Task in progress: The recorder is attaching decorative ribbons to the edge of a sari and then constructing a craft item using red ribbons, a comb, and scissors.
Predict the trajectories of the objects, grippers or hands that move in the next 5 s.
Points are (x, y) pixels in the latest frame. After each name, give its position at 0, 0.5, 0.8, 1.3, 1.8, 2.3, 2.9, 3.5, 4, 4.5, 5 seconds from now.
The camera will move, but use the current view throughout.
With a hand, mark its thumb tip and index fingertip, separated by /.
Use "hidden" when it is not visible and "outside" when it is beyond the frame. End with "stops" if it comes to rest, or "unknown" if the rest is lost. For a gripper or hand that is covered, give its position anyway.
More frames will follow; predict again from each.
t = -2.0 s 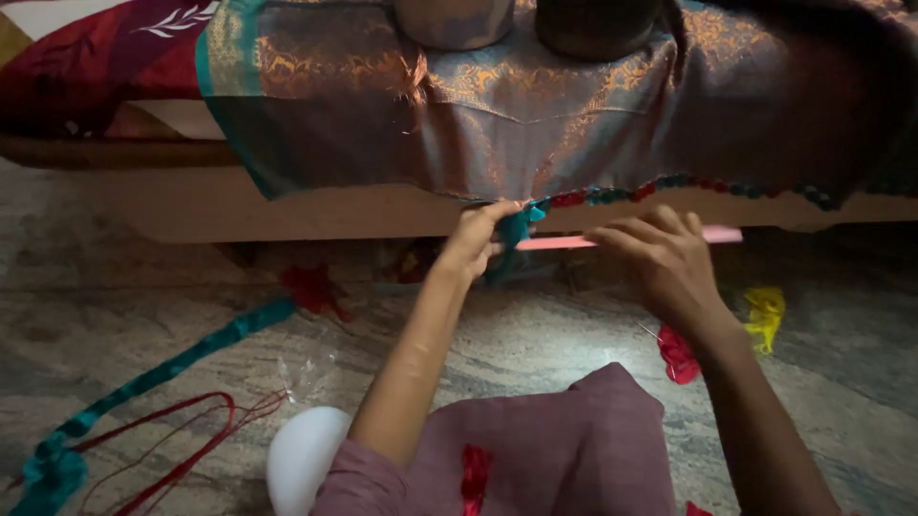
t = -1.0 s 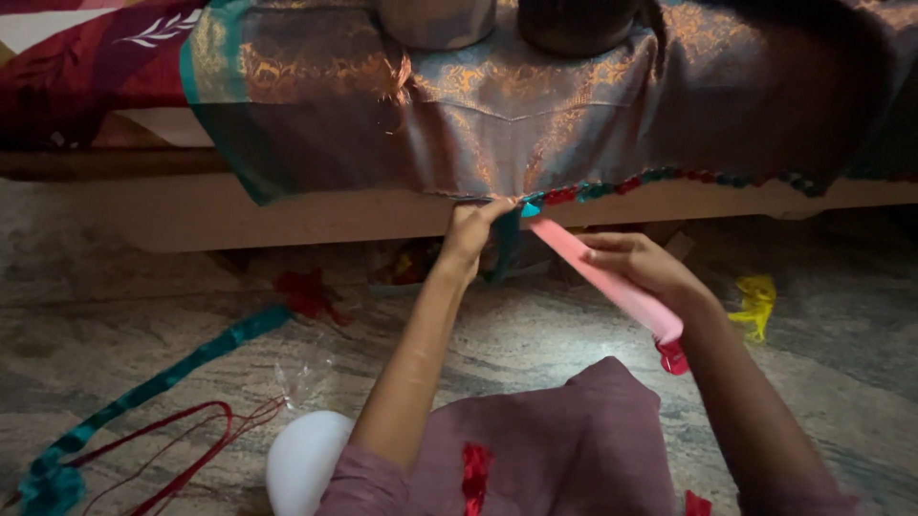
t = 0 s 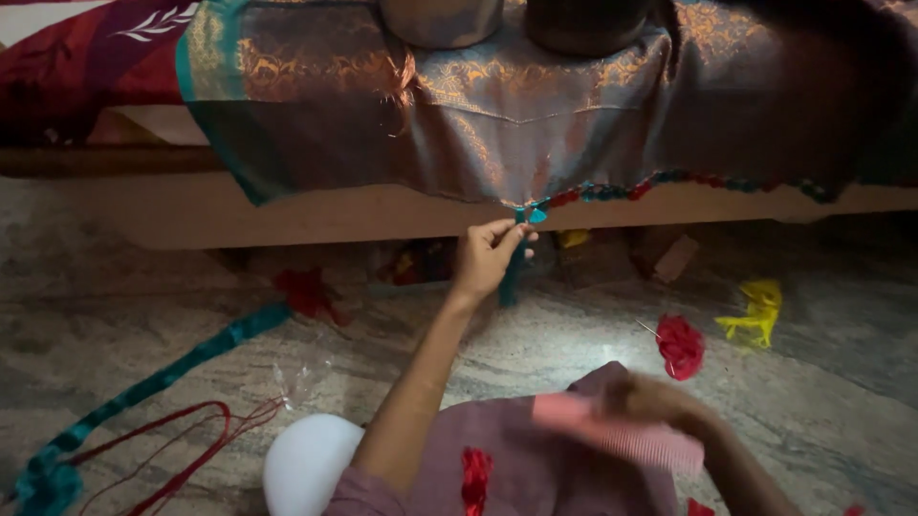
pink comb: (620, 433) (547, 478) stops
short teal thread ribbon: (512, 267) (514, 294) (509, 271) (510, 286) (501, 318) (496, 302) (506, 287) (487, 296) (492, 277) (493, 271) (501, 271)
left hand: (523, 228)/(531, 224) (518, 236)/(517, 231) (501, 214)/(510, 223) (523, 221)/(524, 224) (515, 231)/(519, 245) (512, 224)/(515, 226) (519, 202)/(519, 203) (509, 204)/(508, 200) stops
right hand: (597, 399)/(584, 396) (518, 213)/(511, 225) (515, 229)/(502, 235) (525, 250)/(516, 230) (456, 123)/(451, 115) (462, 134)/(459, 129) (468, 111)/(472, 110) unknown

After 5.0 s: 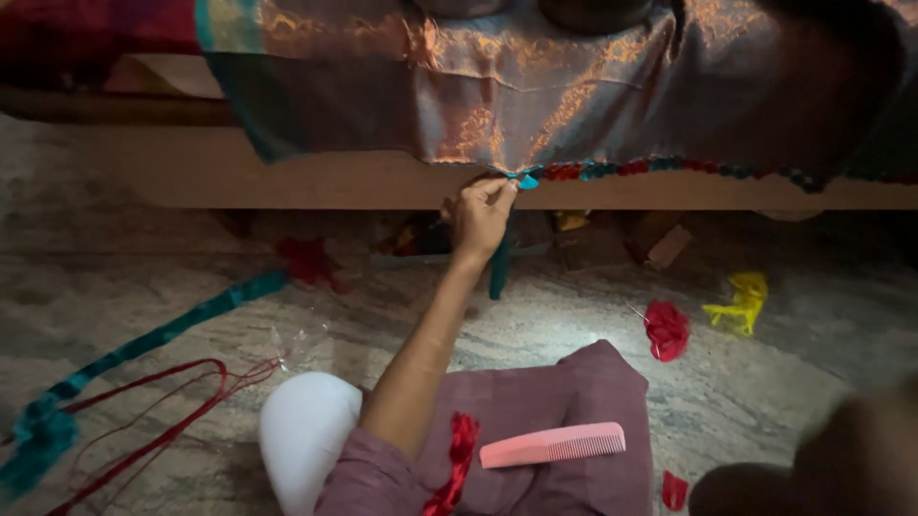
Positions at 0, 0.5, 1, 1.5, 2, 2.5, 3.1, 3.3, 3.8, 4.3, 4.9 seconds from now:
short teal thread ribbon: (502, 254) (507, 247) (501, 256) (503, 269) (502, 232) (501, 192) (499, 190) (498, 190) (496, 189) (494, 230) (492, 280)
left hand: (513, 182)/(511, 183) (515, 185)/(512, 184) (514, 200)/(521, 208) (516, 201)/(519, 200) (504, 206)/(502, 202) (502, 199)/(508, 200) (496, 197)/(491, 190) (497, 202)/(492, 196) (497, 199)/(501, 200) (494, 198)/(490, 192) (499, 199)/(500, 199)
right hand: (882, 420)/(844, 401) (574, 246)/(577, 252) (526, 199)/(527, 188) (542, 176)/(532, 170) (475, 193)/(484, 182) (515, 205)/(513, 196) (467, 184)/(479, 173) (486, 171)/(487, 169) (523, 201)/(517, 191) (474, 180)/(473, 170) (518, 202)/(513, 192)

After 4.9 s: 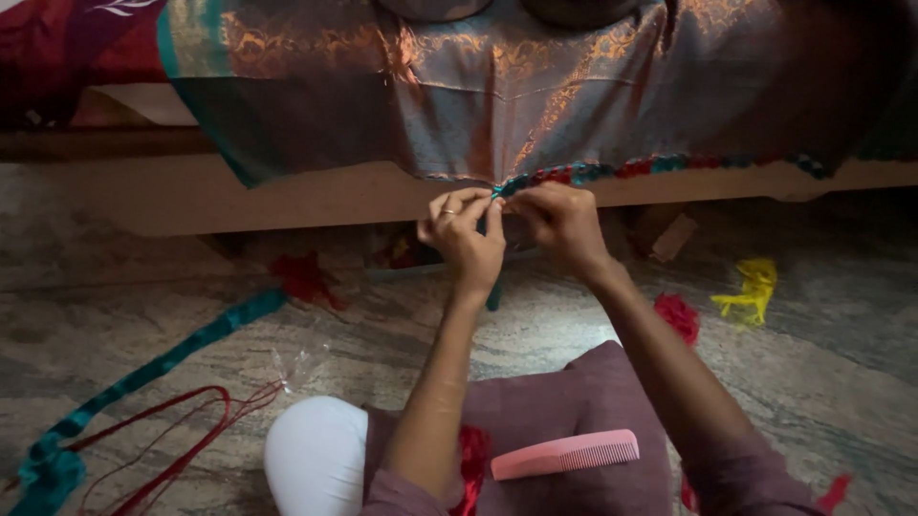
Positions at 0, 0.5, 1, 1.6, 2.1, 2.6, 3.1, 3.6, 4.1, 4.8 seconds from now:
short teal thread ribbon: (496, 284) (504, 190) (500, 259) (503, 265) (499, 247) (492, 250) (494, 245) (504, 249) stops
left hand: (498, 201)/(499, 201) (503, 195)/(501, 203) (507, 196)/(502, 205) (515, 204)/(507, 192) (493, 186)/(489, 184) (486, 176)/(488, 184) (488, 184)/(489, 178) (503, 186)/(497, 182) (508, 187)/(499, 184) (488, 175)/(480, 175)
right hand: (518, 203)/(512, 192) (523, 194)/(523, 189) (520, 179)/(519, 180) (520, 186)/(516, 187) stops

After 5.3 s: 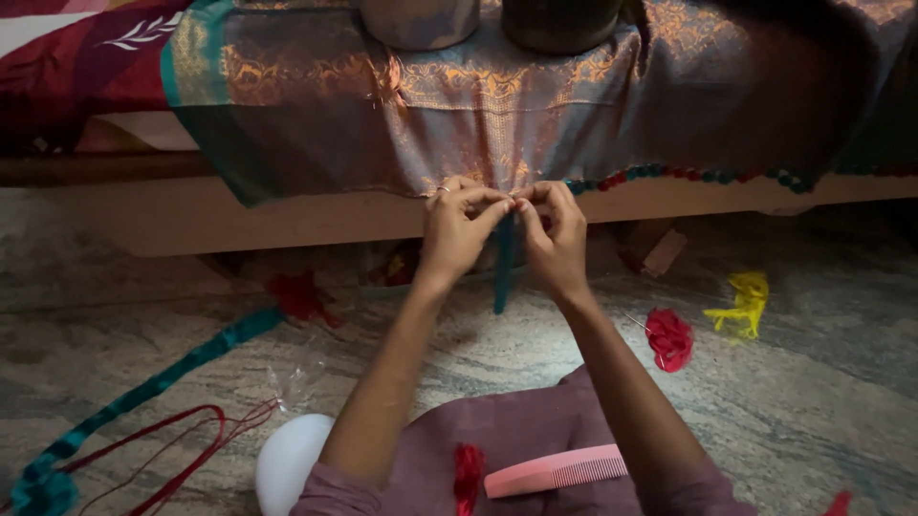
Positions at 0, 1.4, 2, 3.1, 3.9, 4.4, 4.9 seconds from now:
short teal thread ribbon: (505, 259) (514, 259) (497, 255) (497, 255) (497, 255) (491, 240) (478, 260)
black-handled scissors: hidden outside outside (618, 435) (576, 283) (608, 288) (610, 233)
left hand: (504, 199)/(501, 191) (502, 168)/(514, 184) (485, 179)/(499, 179) (479, 183)/(482, 194) (481, 193)/(485, 199) (490, 191)/(489, 194) (485, 211)/(495, 212)
right hand: (524, 199)/(521, 197) (546, 180)/(546, 179) (535, 207)/(533, 208) (612, 442)/(605, 432) (588, 309)/(605, 325) (617, 325)/(634, 335) (635, 288)/(670, 265)

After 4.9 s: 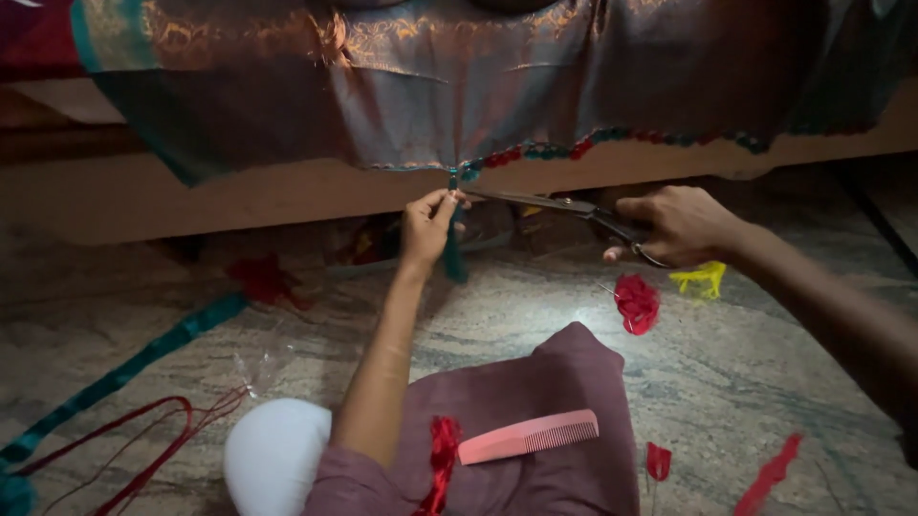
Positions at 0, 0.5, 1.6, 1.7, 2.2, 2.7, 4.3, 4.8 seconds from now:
short teal thread ribbon: (452, 244) (453, 254) (460, 252) (460, 254) (442, 275) (467, 258) (384, 425) (384, 425)
black-handled scissors: (581, 209) (557, 198) (566, 200) (568, 202) (594, 467) hidden hidden hidden
grey and copper silk sari: (466, 67) (466, 67) (466, 67) (466, 67) (466, 67) (466, 67) (466, 67) (449, 89)
left hand: (455, 194)/(466, 195) (455, 197)/(467, 205) (458, 197)/(468, 205) (458, 196)/(468, 202) (434, 220)/(446, 220) (434, 174)/(453, 172) (438, 186)/(447, 180) (453, 200)/(453, 200)
right hand: (607, 263)/(639, 238) (584, 242)/(602, 219) (595, 249)/(606, 223) (596, 252)/(610, 225) (621, 488)/(613, 475) (483, 323)/(492, 289) unknown

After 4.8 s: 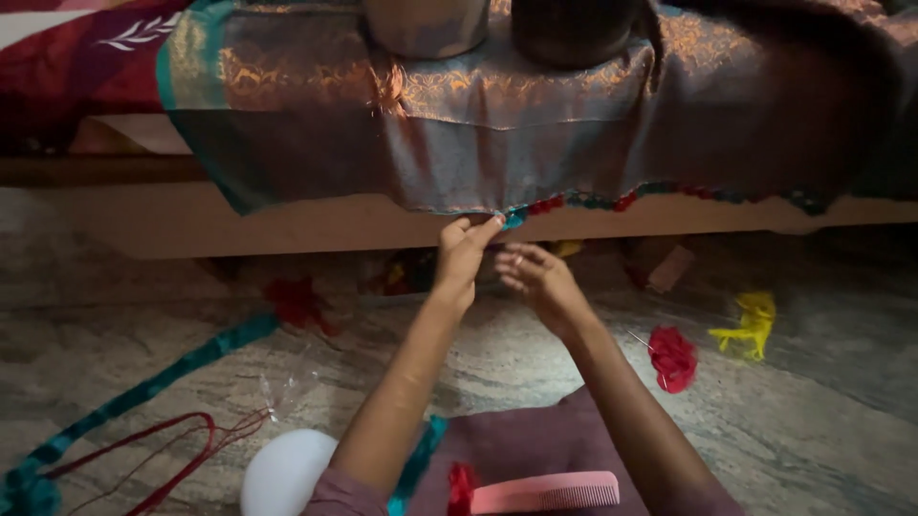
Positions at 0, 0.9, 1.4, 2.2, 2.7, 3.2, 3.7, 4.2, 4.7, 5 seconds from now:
grey and copper silk sari: (516, 112) (507, 107) (510, 115) (515, 108) (515, 113) (516, 115) (513, 117) (516, 116) (510, 119) (497, 110)
left hand: (496, 219)/(496, 219) (488, 213)/(486, 214) (467, 201)/(491, 203) (512, 207)/(517, 213) (544, 216)/(544, 218) (555, 219)/(550, 218) (573, 216)/(572, 217) (523, 204)/(577, 196) (495, 211)/(564, 209) (485, 257)/(488, 251)
right hand: (512, 261)/(503, 252) (507, 212)/(506, 208) (613, 202)/(594, 199) (693, 175)/(683, 172) (704, 173)/(692, 170) (701, 169)/(694, 167) (696, 174)/(688, 174) (690, 175)/(683, 177) (687, 181)/(677, 180) (644, 257)/(641, 255)

